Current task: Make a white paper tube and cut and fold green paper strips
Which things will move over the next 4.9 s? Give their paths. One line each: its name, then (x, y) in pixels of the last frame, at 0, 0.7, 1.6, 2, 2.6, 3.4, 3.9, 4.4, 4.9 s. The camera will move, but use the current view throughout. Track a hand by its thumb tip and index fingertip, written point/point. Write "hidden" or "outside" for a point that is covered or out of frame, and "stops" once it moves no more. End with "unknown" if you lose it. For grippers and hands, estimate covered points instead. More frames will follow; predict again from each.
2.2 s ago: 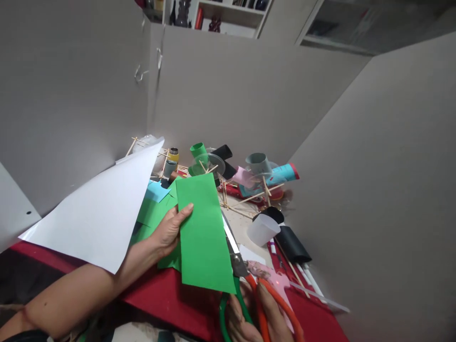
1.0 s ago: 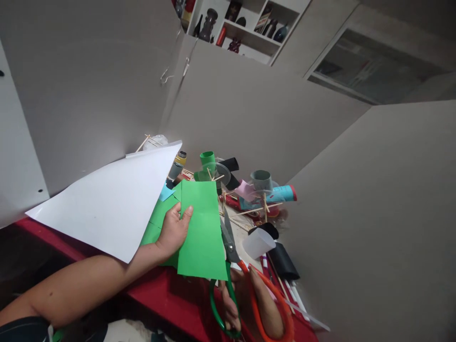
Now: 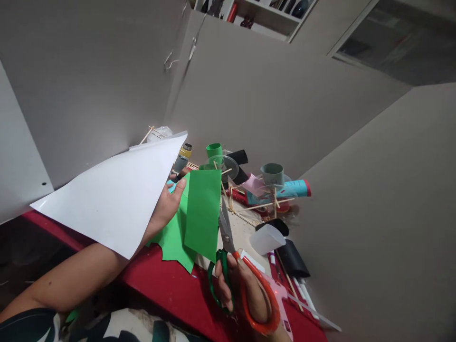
green paper rectangle: (203, 215) (197, 231) (203, 213) (212, 211) (207, 211) (210, 218) (213, 223) (210, 216) (208, 231)
orange and green scissors: (230, 255) (223, 266) (237, 255) (241, 251) (239, 252) (238, 255) (237, 257) (237, 257) (223, 265)
left hand: (185, 180)/(181, 170) (199, 178)/(200, 180) (195, 178)/(196, 175) (210, 197)/(206, 196) (205, 194)/(199, 194) (211, 194)/(204, 197) (214, 198)/(208, 200) (208, 193)/(205, 188) (213, 184)/(211, 176)
right hand: (231, 255)/(216, 275) (228, 269)/(211, 291) (246, 258)/(221, 278) (249, 255)/(222, 273) (248, 257)/(222, 274) (246, 259)/(225, 287) (244, 259)/(230, 297) (243, 260)/(221, 274) (227, 271)/(218, 288)

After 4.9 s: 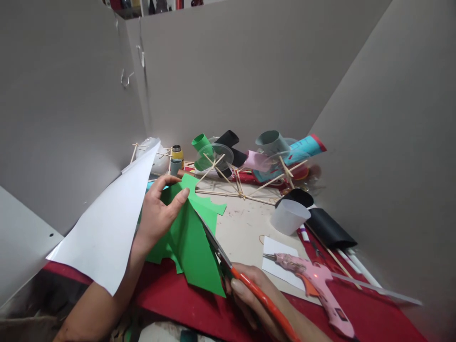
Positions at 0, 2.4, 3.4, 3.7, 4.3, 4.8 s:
green paper rectangle: (195, 242) (184, 258) (190, 265) (189, 266) (190, 272) (190, 274)
orange and green scissors: (229, 271) (236, 277) (243, 282) (238, 282) (236, 278) (234, 278)
left hand: (188, 190)/(184, 182) (184, 206)/(185, 205) (187, 218)/(189, 210) (188, 221)/(193, 208) (192, 226)/(199, 206) (195, 232)/(205, 208)
right hand: (231, 278)/(233, 297) (233, 290)/(226, 296) (235, 291)/(222, 292) (232, 290)/(223, 296) (228, 286)/(231, 303) (226, 287)/(233, 302)

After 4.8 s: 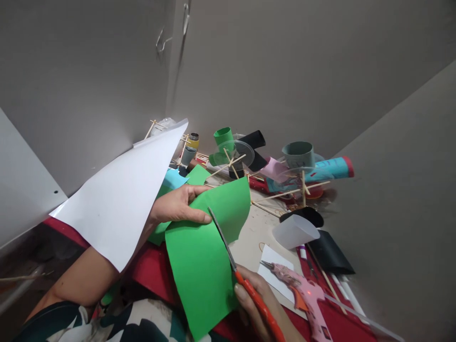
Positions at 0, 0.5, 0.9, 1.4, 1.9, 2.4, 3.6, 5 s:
green paper rectangle: (202, 263) (203, 254) (203, 261) (201, 259) (195, 265) (194, 271) hidden (198, 223)
orange and green scissors: (239, 276) (240, 272) (240, 273) (240, 271) (237, 271) (238, 270) (272, 254) (218, 214)
left hand: (214, 224)/(227, 201) (211, 207)/(216, 194) (214, 213)/(219, 197) (212, 213)/(220, 196) (213, 221)/(221, 207) (212, 225)/(220, 210) unknown
right hand: (233, 283)/(231, 296) (233, 278)/(238, 295) (233, 283)/(227, 289) (232, 279)/(234, 293) (229, 281)/(233, 289) (225, 277)/(230, 283) (256, 252)/(253, 262) (225, 221)/(225, 213)

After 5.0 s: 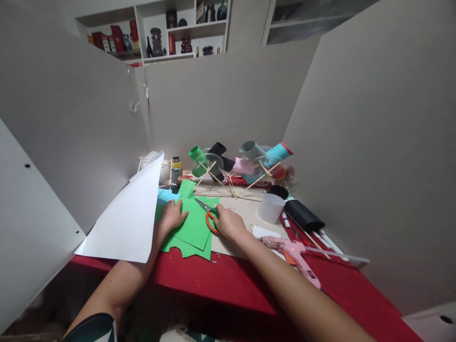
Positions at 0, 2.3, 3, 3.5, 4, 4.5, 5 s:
large white paper sheet: (128, 219) (128, 219) (92, 189) (78, 179) (66, 187) (63, 196) (88, 178)
left hand: (187, 212)/(181, 203) (186, 220)/(187, 208) (147, 165)/(150, 165) (138, 161)/(138, 154) (125, 151)/(122, 131) (121, 147)/(117, 139) (127, 140)/(125, 132)
right hand: (217, 218)/(217, 213) (219, 229)/(210, 224) (223, 226)/(217, 215) (220, 224)/(217, 218) (217, 223)/(217, 219) stops

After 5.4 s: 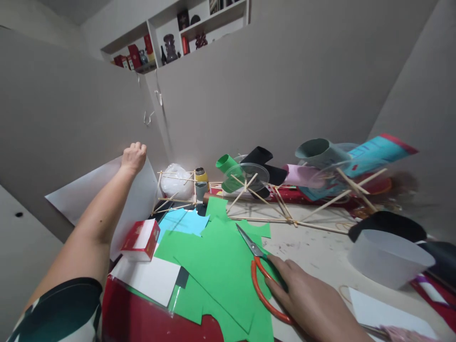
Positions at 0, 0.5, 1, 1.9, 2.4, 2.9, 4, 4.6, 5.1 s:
green paper rectangle: (218, 269) (218, 269) (218, 269) (218, 269) (218, 269) (231, 264) (221, 218) (373, 251) (356, 251)
orange and green scissors: (261, 262) (261, 262) (261, 262) (266, 258) (272, 249) (276, 247) (275, 258) (268, 257) (268, 257)
large white paper sheet: (107, 199) (114, 189) (107, 189) (125, 196) stops
green paper rectangle: hidden hidden hidden hidden hidden hidden (229, 278) (206, 255) (202, 250)
notched green paper sheet: (203, 302) (203, 302) (203, 302) (203, 302) (203, 302) (203, 302) (203, 302) (233, 275) (223, 313)
left hand: (144, 155)/(145, 152) (148, 155)/(151, 154) (155, 159)/(156, 150) (208, 267)/(209, 247) (211, 271)/(219, 246) (227, 254)/(231, 230) (208, 215)/(213, 209) outside/(283, 338) (271, 316)/(272, 314)
right hand: (274, 276)/(266, 263) (275, 275)/(265, 265) (273, 275)/(268, 262) (278, 277)/(268, 248) (280, 263)/(279, 240) (282, 258)/(282, 237) (274, 257)/(274, 240) (372, 245)/(370, 243) (356, 243)/(358, 243)

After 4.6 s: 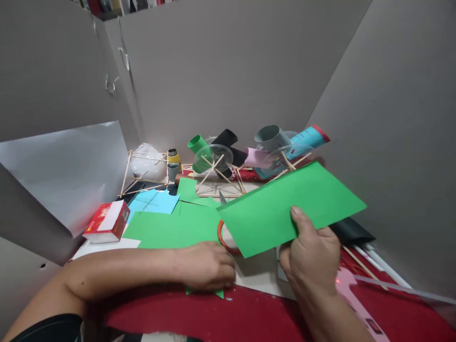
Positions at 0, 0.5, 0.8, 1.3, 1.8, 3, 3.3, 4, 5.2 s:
green paper rectangle: (292, 209) (283, 210) (287, 208) (289, 208) (290, 209) (332, 206) (329, 206) (265, 230) (244, 271)
orange and green scissors: (225, 226) (225, 226) (225, 226) (225, 226) (225, 226) (237, 226) (230, 231) (150, 224) (151, 224)
green paper rectangle: (175, 230) (171, 226) (167, 226) (169, 224) (167, 224) (165, 242) stops
notched green paper sheet: (196, 242) (186, 273) (186, 273) (185, 272) (180, 272) (188, 269) stops
left hand: (232, 286)/(230, 281) (223, 268)/(224, 267) (226, 279)/(219, 274) (224, 275)/(216, 268) (217, 278)/(209, 262) (226, 230)/(221, 228) (228, 222)/(221, 227) (145, 218)/(137, 228) (225, 242)/(224, 255)
right hand: (292, 206)/(292, 205) (283, 205)/(285, 206) (288, 204)/(289, 204) (291, 203)/(293, 203) (291, 205)/(293, 204) (332, 205)/(344, 202) (327, 204)/(340, 205) (268, 214)/(270, 211) (257, 241)/(250, 232)

